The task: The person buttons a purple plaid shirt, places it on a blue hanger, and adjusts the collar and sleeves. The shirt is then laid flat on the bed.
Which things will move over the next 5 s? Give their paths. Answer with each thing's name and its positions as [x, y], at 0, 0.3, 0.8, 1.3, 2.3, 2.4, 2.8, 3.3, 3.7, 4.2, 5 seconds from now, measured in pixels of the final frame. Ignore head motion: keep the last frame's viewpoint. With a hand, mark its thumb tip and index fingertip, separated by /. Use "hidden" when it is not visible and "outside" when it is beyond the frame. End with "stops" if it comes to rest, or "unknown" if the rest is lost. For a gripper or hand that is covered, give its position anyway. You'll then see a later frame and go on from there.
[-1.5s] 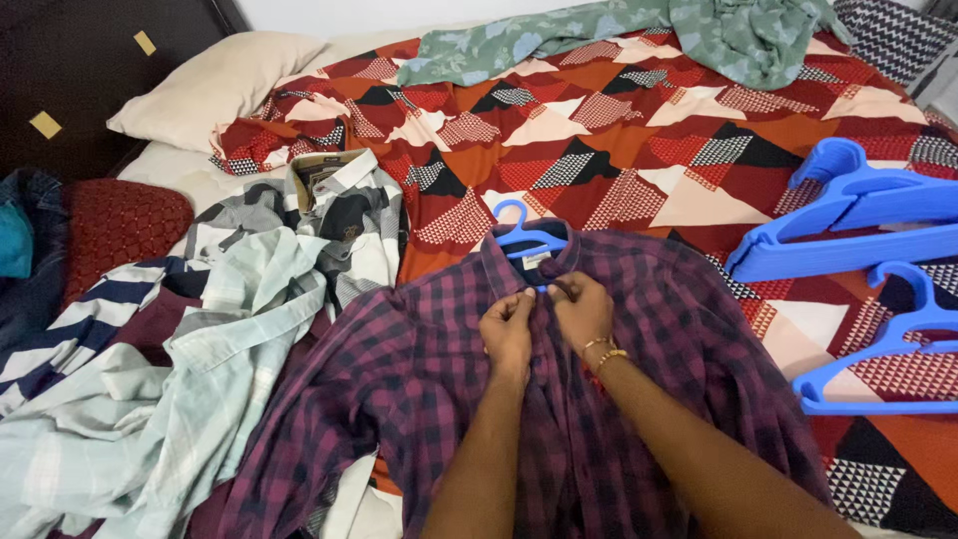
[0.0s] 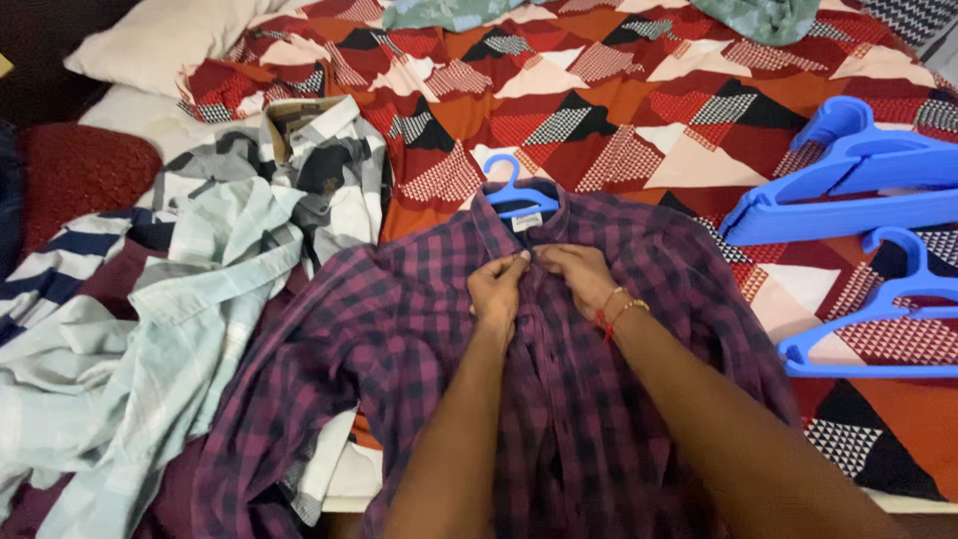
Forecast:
right hand: [549, 250]/[535, 249] [536, 257]/[534, 256] [528, 263]/[532, 259] [529, 260]/[535, 256] [530, 256]/[536, 258] [527, 243]/[534, 259] [527, 256]/[536, 260] [534, 259]/[535, 264] stops

